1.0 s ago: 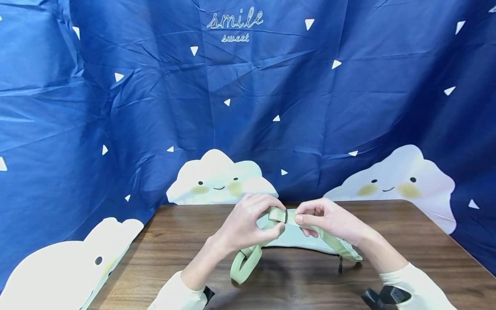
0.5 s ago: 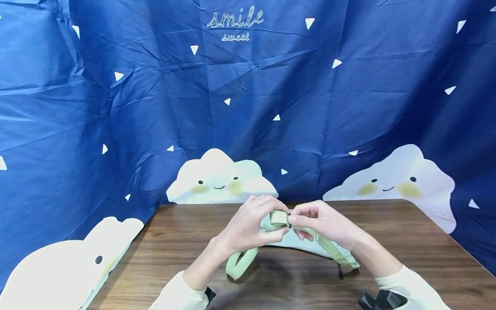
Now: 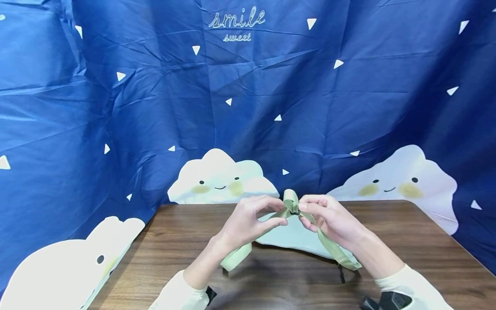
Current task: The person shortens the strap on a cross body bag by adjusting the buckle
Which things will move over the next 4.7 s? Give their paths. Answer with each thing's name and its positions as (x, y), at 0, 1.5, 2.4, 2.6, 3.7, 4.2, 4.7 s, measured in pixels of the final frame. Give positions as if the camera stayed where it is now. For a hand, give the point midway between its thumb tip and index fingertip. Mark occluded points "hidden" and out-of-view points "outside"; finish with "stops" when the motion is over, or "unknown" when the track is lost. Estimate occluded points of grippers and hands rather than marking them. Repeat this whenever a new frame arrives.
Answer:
right hand: (305, 211) (313, 206) (299, 221) (302, 220) (300, 219) (302, 219) (297, 221)

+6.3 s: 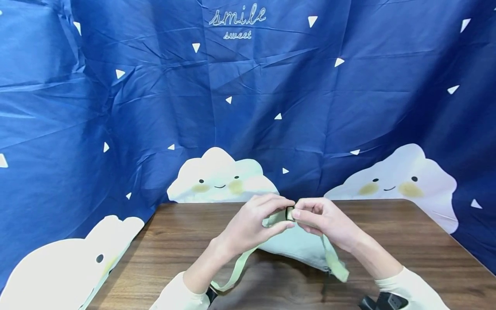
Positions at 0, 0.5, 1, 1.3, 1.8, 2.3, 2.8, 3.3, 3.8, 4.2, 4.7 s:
pale green crossbody bag with strap: (293, 243) (291, 241) (291, 239) (293, 236) (290, 229) (289, 229) (290, 231) (288, 224) (286, 225) (283, 224) (279, 219)
left hand: (298, 215) (295, 216) (292, 215) (293, 219) (290, 213) (291, 216) (295, 220) (291, 213) (289, 214) (291, 215) (284, 200)

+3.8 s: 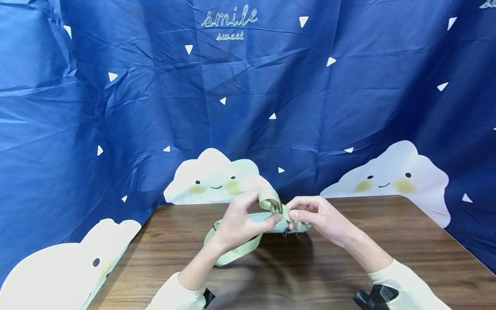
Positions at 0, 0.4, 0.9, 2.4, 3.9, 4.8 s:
pale green crossbody bag with strap: (281, 224) (278, 223) (274, 218) (290, 220) (313, 251) (302, 202)
left hand: (283, 213) (285, 213) (278, 200) (283, 215) (251, 177) (229, 201)
right hand: (293, 215) (291, 215) (289, 210) (304, 195) (342, 182) (388, 181)

